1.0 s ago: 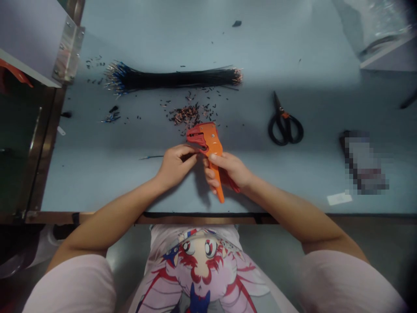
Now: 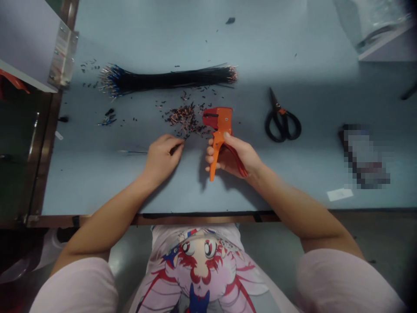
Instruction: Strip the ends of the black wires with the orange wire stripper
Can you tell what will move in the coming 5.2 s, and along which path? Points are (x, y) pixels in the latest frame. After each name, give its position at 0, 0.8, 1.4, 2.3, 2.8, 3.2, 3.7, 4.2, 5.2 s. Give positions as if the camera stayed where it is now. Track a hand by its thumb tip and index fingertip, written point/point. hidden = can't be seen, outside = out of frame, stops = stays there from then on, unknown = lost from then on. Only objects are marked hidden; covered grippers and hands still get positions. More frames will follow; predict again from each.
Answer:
orange wire stripper: (220, 135) (225, 132) (228, 123) (212, 148) (209, 152) (211, 151) (211, 151) (209, 151) (211, 148)
single black wire: (153, 151) (148, 152) (157, 148) (154, 144) (155, 145) (157, 145) (158, 146) (162, 150) (161, 142)
left hand: (182, 146)/(186, 144) (175, 144)/(177, 142) (183, 145)/(187, 142) (175, 139)/(180, 138) (177, 141)/(182, 139) (177, 143)/(183, 140) (178, 143)/(184, 140) (178, 146)/(180, 152) (179, 139)/(182, 137)
right hand: (220, 132)/(211, 142) (225, 129)/(216, 137) (218, 131)/(218, 130) (206, 168)/(204, 159) (204, 170)/(203, 167) (203, 167)/(205, 167) (203, 167)/(205, 168) (200, 165)/(211, 174) (206, 162)/(205, 161)

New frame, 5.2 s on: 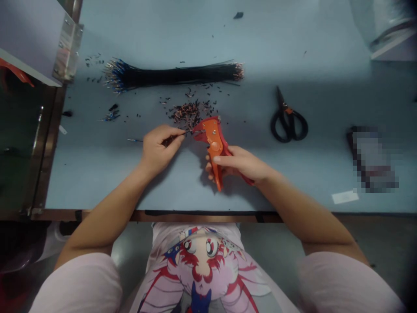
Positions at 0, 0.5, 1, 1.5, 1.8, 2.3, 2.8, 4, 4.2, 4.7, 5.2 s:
orange wire stripper: (216, 146) (216, 147) (215, 150) (215, 150) (214, 151) (216, 147) (217, 145) (216, 155) stops
single black wire: (164, 139) (166, 138) (167, 141) (167, 143) (169, 144) (169, 144) (160, 137) (180, 152) stops
left hand: (183, 136)/(186, 134) (183, 138)/(185, 138) (183, 139)/(186, 141) (184, 140)/(187, 143) (184, 142)/(185, 146) (181, 143)/(182, 147) (176, 133)/(178, 132) (200, 154)/(202, 155) (200, 156)/(202, 157) stops
right hand: (211, 160)/(209, 159) (213, 166)/(208, 161) (211, 171)/(206, 165) (207, 166)/(208, 169) (205, 165)/(210, 172) (210, 153)/(216, 162) (212, 157)/(211, 158) (216, 174)/(206, 171) (218, 175)/(206, 172) (214, 169)/(209, 172) (209, 166)/(215, 176)

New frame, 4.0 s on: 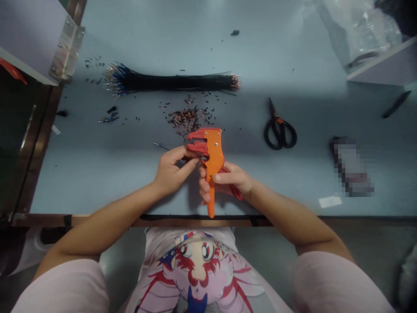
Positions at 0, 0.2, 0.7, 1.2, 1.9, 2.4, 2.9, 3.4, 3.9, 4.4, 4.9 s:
orange wire stripper: (214, 160) (215, 160) (215, 159) (215, 158) (215, 151) (227, 138) (225, 139) (222, 141) (214, 152) (212, 157) (213, 158)
single black wire: (180, 156) (182, 157) (182, 157) (181, 158) (173, 154) (153, 143) (157, 142) (156, 140) (163, 142) (169, 145) (167, 150)
left hand: (199, 158)/(201, 159) (199, 160)/(201, 161) (200, 162)/(203, 162) (201, 161)/(202, 162) (197, 155)/(199, 154) (172, 137)/(174, 138) (176, 140)/(178, 140) (174, 135)/(177, 131) (179, 140)/(179, 139) (181, 144)/(184, 144) (182, 146)/(185, 147)
right hand: (215, 178)/(204, 176) (217, 179)/(205, 176) (213, 174)/(208, 176) (208, 170)/(213, 180) (208, 150)/(210, 161) (229, 136)/(218, 144) (225, 141)/(215, 144) (220, 149)/(212, 147) (210, 170)/(203, 162) (207, 178)/(202, 168) (206, 176)/(204, 172)

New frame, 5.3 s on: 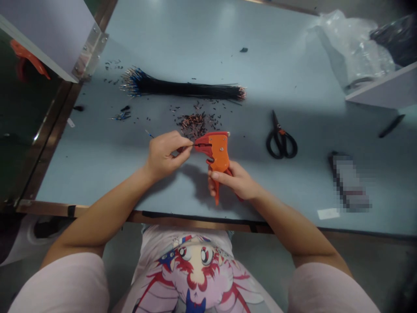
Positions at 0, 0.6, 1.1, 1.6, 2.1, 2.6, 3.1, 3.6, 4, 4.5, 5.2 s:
orange wire stripper: (220, 161) (222, 161) (235, 148) (219, 157) (220, 159) (216, 159) (215, 160) (219, 161) (221, 161) (221, 161) (235, 146)
single black wire: (177, 150) (178, 150) (167, 144) (170, 141) (178, 145) (177, 149) (177, 149) (180, 149) (181, 150) (180, 152) (169, 141)
left hand: (190, 148)/(192, 150) (190, 149)/(192, 152) (183, 141)/(185, 142) (184, 140)/(186, 141) (189, 144)/(191, 145) (189, 147)/(190, 147) (189, 147)/(191, 149) (190, 148)/(192, 149) (191, 149)/(192, 150) (190, 149)/(192, 152) (182, 138)/(183, 138)
right hand: (211, 175)/(212, 177) (212, 176)/(217, 186) (224, 155)/(226, 166) (215, 169)/(209, 169) (216, 175)/(209, 172) (209, 176)/(207, 172) (209, 179)/(206, 173) (213, 176)/(209, 176) (213, 176)/(211, 178) (211, 177)/(216, 186) (227, 154)/(223, 158)

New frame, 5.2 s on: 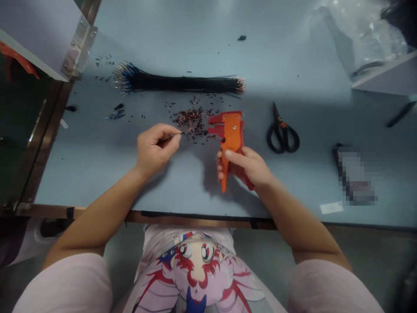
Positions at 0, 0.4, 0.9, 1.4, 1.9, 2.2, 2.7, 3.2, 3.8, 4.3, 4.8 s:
orange wire stripper: (232, 143) (222, 149) (220, 150) (212, 156) (217, 157) (216, 159) stops
single black wire: (164, 140) (163, 139) (166, 140) (168, 140) (173, 145) (175, 146) (176, 148) stops
left hand: (177, 136)/(178, 136) (176, 137)/(179, 137) (180, 139)/(181, 139) (180, 139)/(183, 139) (184, 142)/(186, 143) (186, 144)/(188, 145) (187, 147)/(188, 148) stops
right hand: (224, 151)/(221, 155) (217, 162)/(212, 161) (212, 166)/(210, 161) (208, 166)/(204, 165) (211, 172)/(204, 170) (212, 175)/(204, 174) (211, 175)/(207, 175) (212, 176)/(207, 177) (213, 175)/(205, 177) (215, 175)/(206, 177) (212, 173)/(207, 177)

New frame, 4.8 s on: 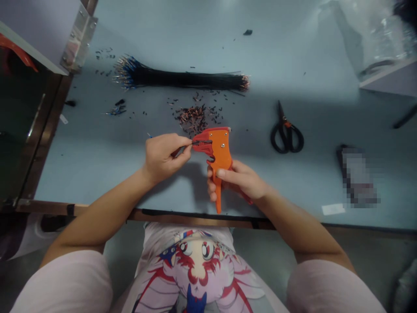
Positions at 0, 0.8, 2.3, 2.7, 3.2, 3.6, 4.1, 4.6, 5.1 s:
orange wire stripper: (222, 159) (220, 158) (224, 160) (225, 153) (253, 133) (234, 140) (212, 162) (231, 148) (222, 155)
single black wire: (179, 149) (179, 147) (178, 149) (178, 148) (162, 135) (168, 142) (165, 139) (166, 135) (175, 149)
left hand: (189, 145)/(191, 149) (190, 144)/(191, 144) (188, 147)/(192, 150) (188, 145)/(192, 146) (174, 128)/(175, 129) (181, 137)/(183, 135) (180, 140)/(184, 137) (176, 132)/(178, 129) (187, 148)/(194, 144)
right hand: (216, 172)/(210, 176) (217, 175)/(209, 174) (216, 172)/(217, 181) (218, 163)/(214, 172) (252, 130)/(244, 138) (233, 150)/(222, 150) (212, 175)/(207, 174) (224, 170)/(214, 159) (217, 178)/(210, 167)

